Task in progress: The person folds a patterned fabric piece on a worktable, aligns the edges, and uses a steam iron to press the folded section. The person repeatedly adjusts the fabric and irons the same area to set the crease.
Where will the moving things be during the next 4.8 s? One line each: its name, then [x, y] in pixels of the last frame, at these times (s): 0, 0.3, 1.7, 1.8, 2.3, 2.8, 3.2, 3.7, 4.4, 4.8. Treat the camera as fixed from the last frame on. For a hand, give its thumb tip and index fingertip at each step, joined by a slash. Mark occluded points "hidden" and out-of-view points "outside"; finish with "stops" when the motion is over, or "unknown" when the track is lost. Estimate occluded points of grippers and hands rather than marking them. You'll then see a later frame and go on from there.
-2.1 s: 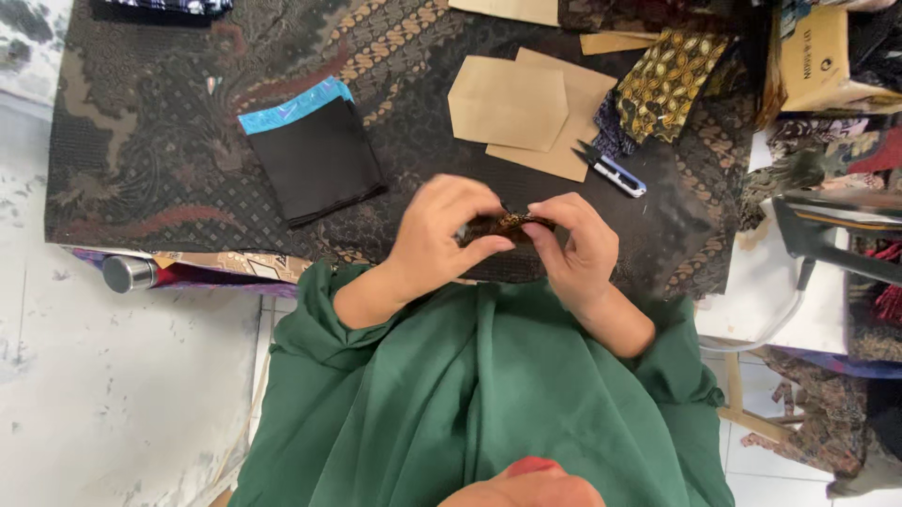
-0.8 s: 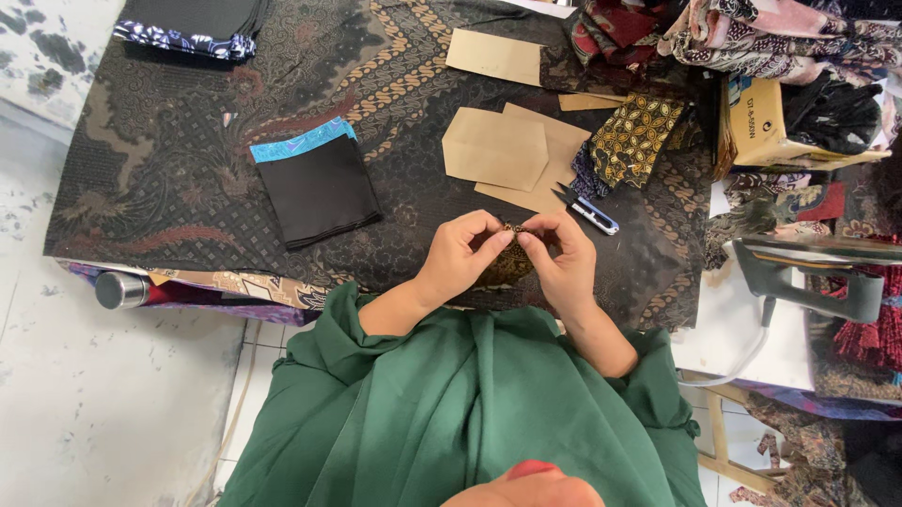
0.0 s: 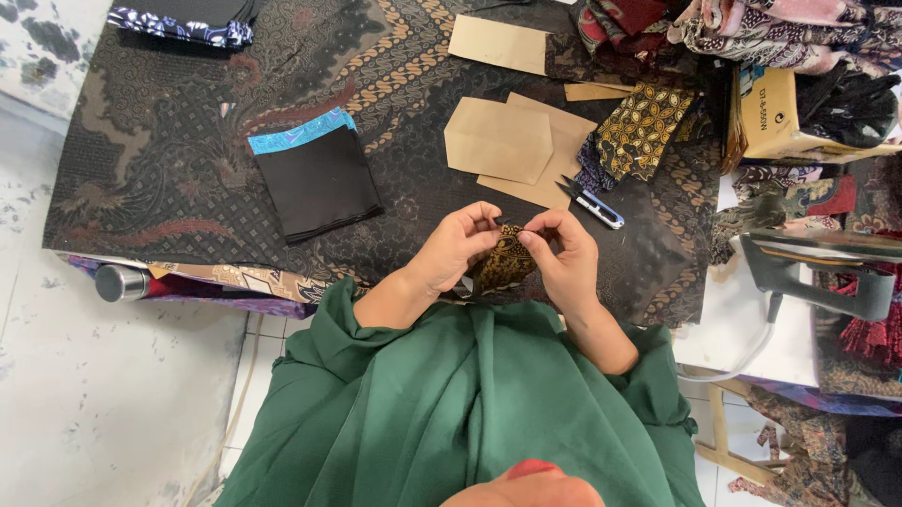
folded patterned batik fabric piece: [502, 259] [500, 265] [512, 249] [511, 251] [493, 238] [491, 250] [490, 246] [514, 250] [517, 255] [496, 266]
left hand: [498, 232]/[500, 221] [506, 234]/[500, 231] [484, 253]/[488, 237] [483, 253]/[488, 241] [469, 266]/[481, 248] [472, 227]/[476, 220] [480, 275]/[495, 250] [519, 236]/[513, 230] [525, 242]/[521, 234] [527, 256]/[536, 231]
right hand: [522, 236]/[531, 231] [521, 238]/[531, 234] [551, 253]/[558, 243] [553, 255]/[558, 243] [548, 255]/[550, 252] [538, 238]/[543, 232] [521, 275]/[522, 246] [543, 250]/[548, 230] [547, 258]/[556, 232] [535, 276]/[540, 256]

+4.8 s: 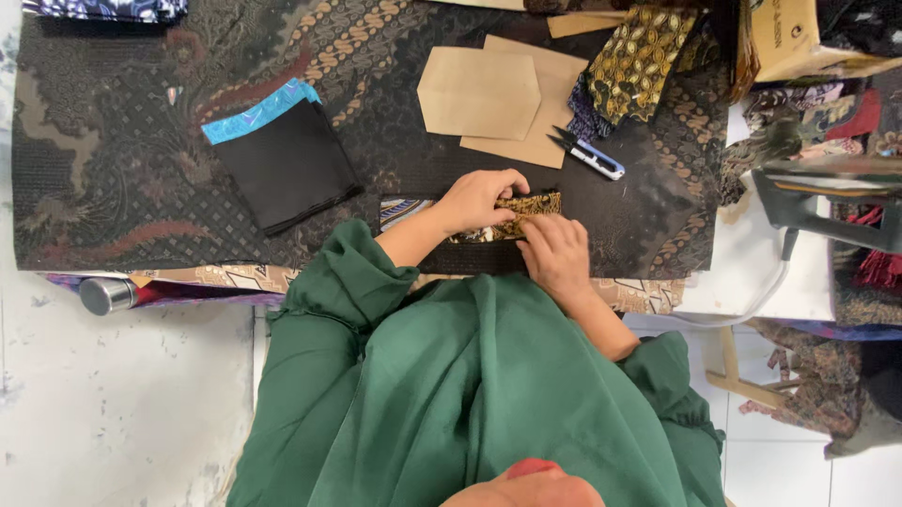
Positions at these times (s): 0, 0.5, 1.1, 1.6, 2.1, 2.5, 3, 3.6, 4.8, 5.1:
folded patterned batik fabric piece: [479, 230] [484, 220] [491, 204] [490, 198] [494, 195] [483, 204] [483, 211] [484, 209] [494, 227] [491, 227]
left hand: [512, 215]/[520, 187] [518, 193]/[507, 183] [478, 229]/[488, 209] [480, 207]/[483, 190] [480, 202]/[485, 190] [490, 245]/[490, 231] [488, 239]/[490, 229] [482, 234]/[492, 226] [492, 211]/[486, 205] [483, 214]/[479, 207]
right hand: [522, 237]/[525, 216] [523, 245]/[504, 220] [497, 253]/[491, 214] [516, 193]/[517, 169] [524, 206]/[520, 192] [508, 245]/[520, 224] [508, 245]/[512, 233] [523, 226]/[515, 219] [534, 214]/[539, 209] [543, 214]/[543, 208]

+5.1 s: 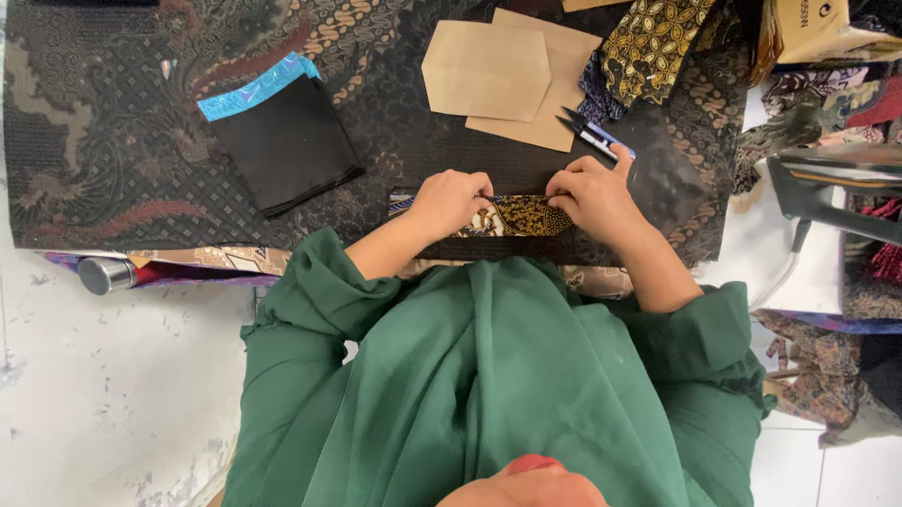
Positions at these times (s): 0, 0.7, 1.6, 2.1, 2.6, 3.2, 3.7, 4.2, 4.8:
folded patterned batik fabric piece: [498, 217] [500, 218] [505, 215] [515, 213] [521, 222] [521, 215] [518, 222] [522, 222] [513, 217]
left hand: [489, 203]/[485, 197] [484, 212]/[491, 196] [490, 202]/[500, 193] [512, 206]/[528, 192] [527, 215]/[555, 202] [522, 207]/[552, 193] [539, 194]/[571, 191] [571, 186]/[582, 183] [570, 161]/[581, 162]
right hand: [551, 204]/[551, 198] [566, 199]/[562, 197] [561, 192]/[574, 190] [561, 190]/[579, 189] [568, 197]/[578, 194] [550, 250]/[559, 211] [552, 246]/[577, 209] stops

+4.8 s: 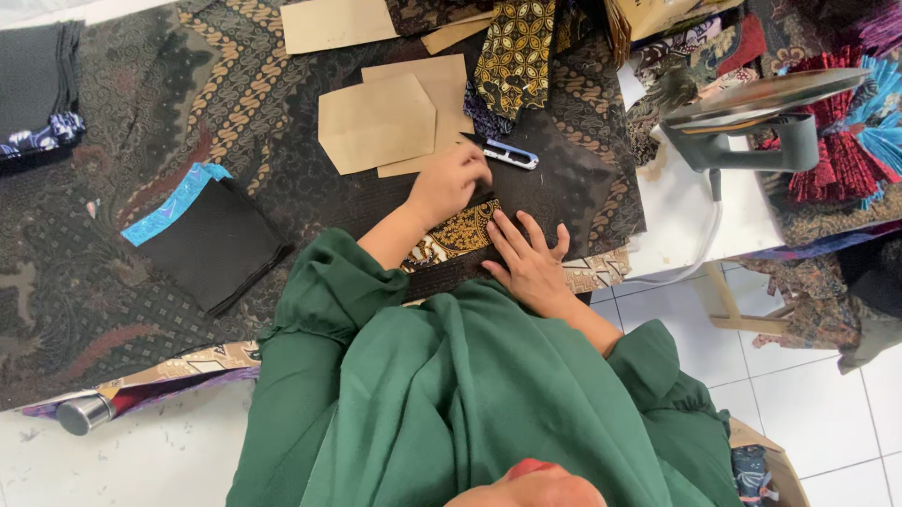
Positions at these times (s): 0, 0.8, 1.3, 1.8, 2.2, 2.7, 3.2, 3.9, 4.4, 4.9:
folded patterned batik fabric piece: [441, 245] [454, 252] [446, 252] [447, 251] [448, 253] [441, 259] [437, 261] [445, 261] stops
grey steam iron: [747, 127] [747, 127] [747, 127] [747, 127] [719, 125] [543, 235] [548, 231] stops
left hand: [477, 181]/[485, 180] [492, 202]/[483, 201] [498, 201]/[489, 199] [497, 208]/[492, 204] [499, 213]/[491, 208] [495, 211]/[489, 207] [489, 196]/[492, 194] [461, 237]/[449, 229] [483, 221]/[474, 222] [494, 217]/[486, 218]
right hand: [486, 261]/[493, 224] [483, 261]/[492, 225] [473, 272]/[481, 225] [673, 202]/[749, 214] [721, 150]/[752, 144] [498, 253]/[530, 240] [501, 242]/[534, 232] [504, 248]/[535, 237] [507, 255]/[535, 242] [509, 255]/[537, 243]

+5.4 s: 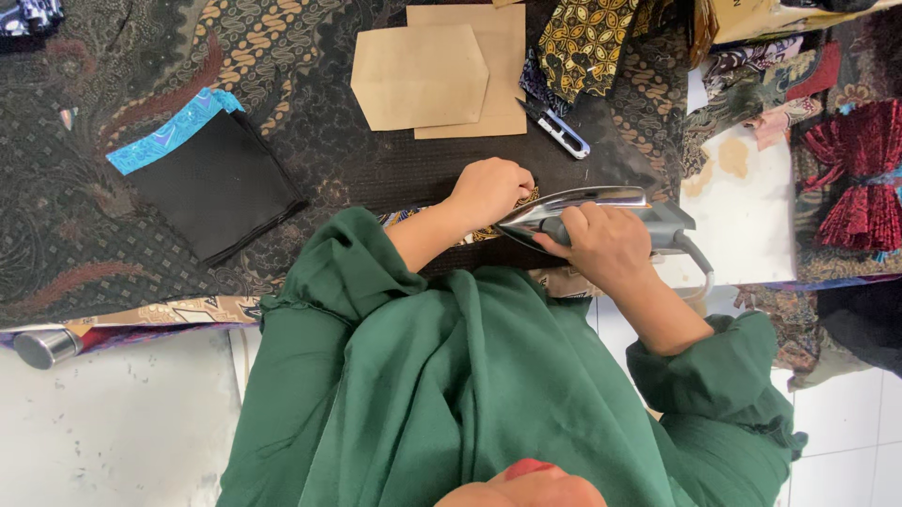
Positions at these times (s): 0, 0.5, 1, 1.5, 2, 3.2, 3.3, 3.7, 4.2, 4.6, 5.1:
folded patterned batik fabric piece: [468, 238] [466, 238] [457, 238] [452, 235] [455, 225] [411, 246] [418, 244] [438, 230] stops
grey steam iron: [593, 221] [589, 219] [586, 217] [561, 231] [534, 236] [507, 227] [507, 220] [531, 203] [552, 229] [524, 237] [518, 241]
left hand: [525, 196]/[525, 192] [499, 203]/[496, 195] [471, 212]/[461, 206] [468, 208]/[454, 203] [462, 215]/[449, 212] [405, 222]/[384, 221] [405, 224]/[384, 221] [405, 225]/[397, 215] [432, 249]/[444, 219] [423, 238]/[438, 205] [421, 236]/[433, 201]
right hand: [538, 236]/[576, 232] [534, 226]/[573, 224] [533, 221]/[574, 221] [510, 253]/[547, 240] [485, 262]/[519, 248] [458, 245]/[490, 228] [457, 236]/[491, 217] [481, 208]/[520, 193] [504, 243]/[540, 225] [475, 261]/[509, 241] [474, 269]/[505, 248]

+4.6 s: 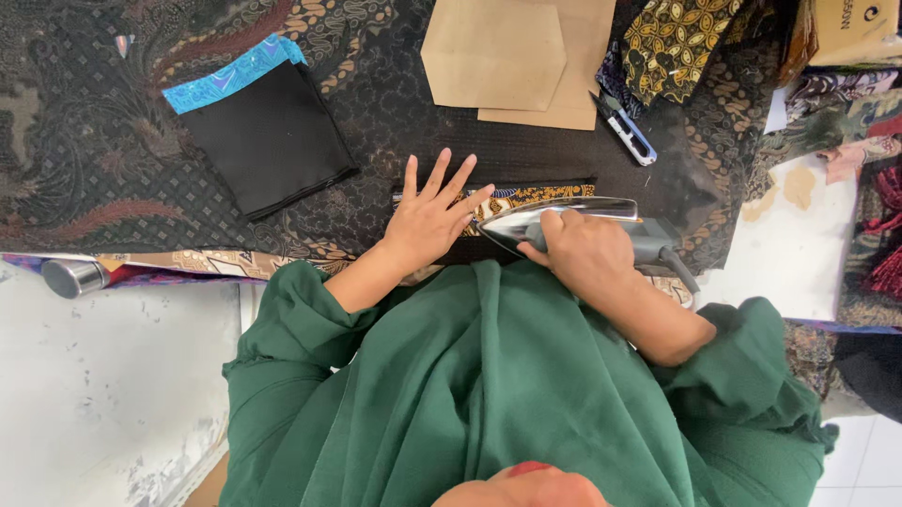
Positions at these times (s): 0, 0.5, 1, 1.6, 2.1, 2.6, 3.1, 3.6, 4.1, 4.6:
folded patterned batik fabric piece: [493, 206] [490, 210] [472, 205] [451, 218] [482, 219] [485, 217] [496, 207] [495, 212] [512, 218] [469, 205]
grey steam iron: [581, 232] [575, 236] [561, 227] [555, 215] [588, 219] [600, 224] [620, 221] [610, 237] [624, 247] [654, 254]
left hand: [470, 218]/[493, 188] [469, 217]/[489, 183] [430, 192]/[430, 145] [425, 191]/[425, 146] [427, 192]/[427, 147] [428, 192]/[425, 146] [470, 214]/[496, 202] [471, 208]/[494, 186] [524, 198]/[533, 188] [557, 197]/[593, 181]
right hand: [522, 250]/[561, 235] [520, 258]/[556, 241] [502, 242]/[538, 229] [499, 229]/[535, 215] [535, 224]/[577, 217] [543, 227]/[588, 221] [564, 223]/[608, 216] [556, 247]/[594, 235] [569, 255]/[610, 246] [595, 250]/[641, 250]

